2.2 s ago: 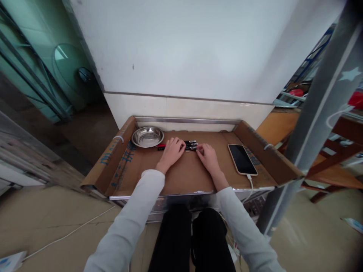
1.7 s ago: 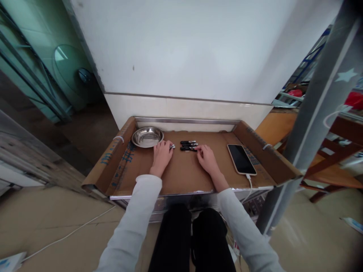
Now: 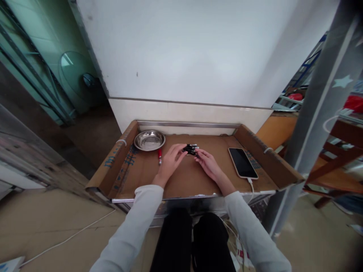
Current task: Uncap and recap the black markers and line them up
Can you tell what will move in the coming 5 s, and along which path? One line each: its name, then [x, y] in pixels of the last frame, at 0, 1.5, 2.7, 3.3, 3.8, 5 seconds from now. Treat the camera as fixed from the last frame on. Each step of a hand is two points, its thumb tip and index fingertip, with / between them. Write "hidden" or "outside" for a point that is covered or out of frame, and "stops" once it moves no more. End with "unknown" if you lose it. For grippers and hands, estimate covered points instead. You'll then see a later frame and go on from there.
red marker: [160, 156] [160, 156] [160, 156] [164, 154] [167, 151] [176, 151]
left hand: [186, 155]/[187, 147] [186, 160]/[189, 161] [182, 154]/[182, 154] [167, 159]/[166, 154] [166, 153]/[167, 152] [172, 152]/[168, 144]
right hand: [199, 153]/[197, 151] [197, 158]/[194, 158] [200, 159]/[196, 157] [200, 156]/[200, 153] [192, 150]/[190, 147] [191, 155]/[187, 152]

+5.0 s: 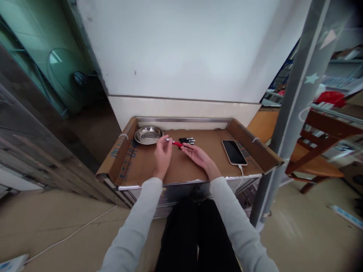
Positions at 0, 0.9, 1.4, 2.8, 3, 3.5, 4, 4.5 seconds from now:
red marker: [174, 143] [181, 145] [174, 145] [182, 153] [185, 152] [186, 151] stops
left hand: [171, 143]/[167, 137] [182, 148]/[177, 135] [177, 145]/[171, 141] [180, 154]/[185, 153] [185, 155]/[189, 151] [187, 154]/[185, 152] [171, 144]/[172, 145] [170, 145]/[170, 147]
right hand: [188, 146]/[184, 144] [185, 146]/[183, 143] [183, 156]/[184, 151] [193, 159]/[196, 159] [193, 154]/[195, 155] [192, 151]/[191, 151] [199, 147]/[196, 146] [199, 148]/[195, 148]

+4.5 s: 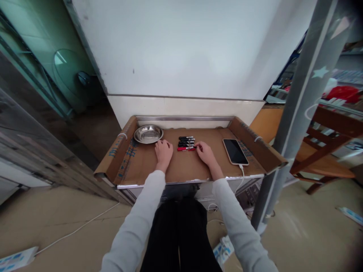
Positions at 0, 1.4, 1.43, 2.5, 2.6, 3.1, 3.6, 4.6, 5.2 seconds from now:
red marker: [185, 149] [185, 149] [185, 149] [186, 151] [185, 151] [183, 146] [172, 140] [165, 144] [165, 144]
left hand: [169, 145]/[170, 146] [184, 145]/[184, 143] [184, 145]/[185, 143] [188, 153]/[187, 150] [188, 152]/[187, 150] [187, 148]/[187, 146] [178, 142]/[178, 141] [180, 149]/[181, 147] [184, 149]/[184, 148]
right hand: [198, 147]/[194, 147] [189, 144]/[187, 144] [189, 144]/[187, 144] [194, 145]/[191, 145] [196, 144]/[193, 144] [195, 144]/[191, 143] [194, 147]/[191, 137] [195, 148]/[196, 147] [191, 148]/[188, 148]

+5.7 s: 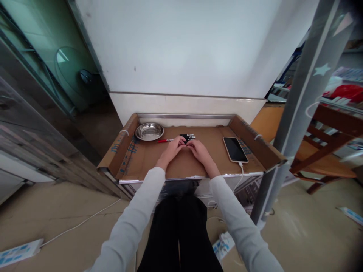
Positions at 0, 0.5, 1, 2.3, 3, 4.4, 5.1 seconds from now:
black marker: [186, 144] [187, 143] [184, 145] [171, 143] [164, 146] stops
left hand: [185, 146]/[186, 142] [182, 145]/[187, 142] [187, 147]/[186, 147] [173, 144]/[173, 143] [178, 146]/[182, 142] [187, 144]/[188, 142] [187, 145]/[190, 142]
right hand: [189, 147]/[186, 146] [195, 143]/[193, 142] [195, 144]/[193, 143] [196, 145]/[194, 143] [196, 145]/[194, 143] [191, 145]/[188, 144] [201, 142]/[199, 142]

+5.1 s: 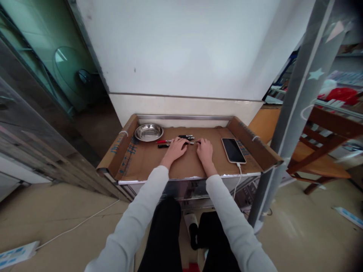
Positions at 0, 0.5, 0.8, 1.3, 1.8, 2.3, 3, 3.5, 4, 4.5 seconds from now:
black marker: [188, 143] [186, 144] [185, 144] [178, 145] [169, 147] [164, 150] stops
left hand: [186, 146]/[190, 143] [189, 145]/[189, 143] [187, 145]/[188, 143] [181, 145]/[180, 144] [170, 148]/[170, 146] [179, 150]/[182, 147] [181, 143]/[185, 141] [184, 144]/[184, 145] [185, 144]/[187, 143] [186, 143]/[187, 143]
right hand: [200, 143]/[198, 143] [196, 143]/[193, 141] [196, 142]/[194, 140] [193, 147]/[190, 136] [193, 146]/[191, 140] [193, 147]/[190, 141] [194, 146]/[193, 144] [191, 146]/[190, 145] [192, 144]/[191, 144] [193, 145]/[191, 141]

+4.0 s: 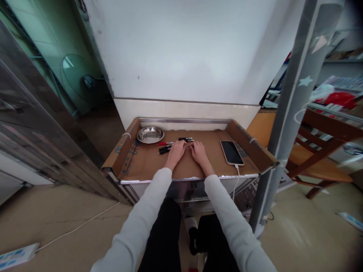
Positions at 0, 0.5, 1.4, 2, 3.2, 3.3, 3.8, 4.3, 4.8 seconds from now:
black marker: [187, 141] [188, 141] [188, 142] [188, 142] [189, 146] [188, 147] [185, 144] [172, 148] [164, 154]
left hand: [185, 146]/[187, 145] [186, 145]/[187, 145] [189, 145]/[187, 145] [187, 146]/[187, 145] [188, 148]/[189, 147] [188, 148]/[190, 146] [186, 146]/[189, 143] [174, 150]/[176, 148] [176, 151]/[180, 148]
right hand: [192, 146]/[190, 147] [193, 147]/[191, 143] [193, 145]/[187, 143] [190, 146]/[186, 144] [199, 145]/[194, 144] [199, 145]/[194, 144] [192, 149]/[191, 135] [193, 147]/[191, 139] [193, 147]/[192, 143]

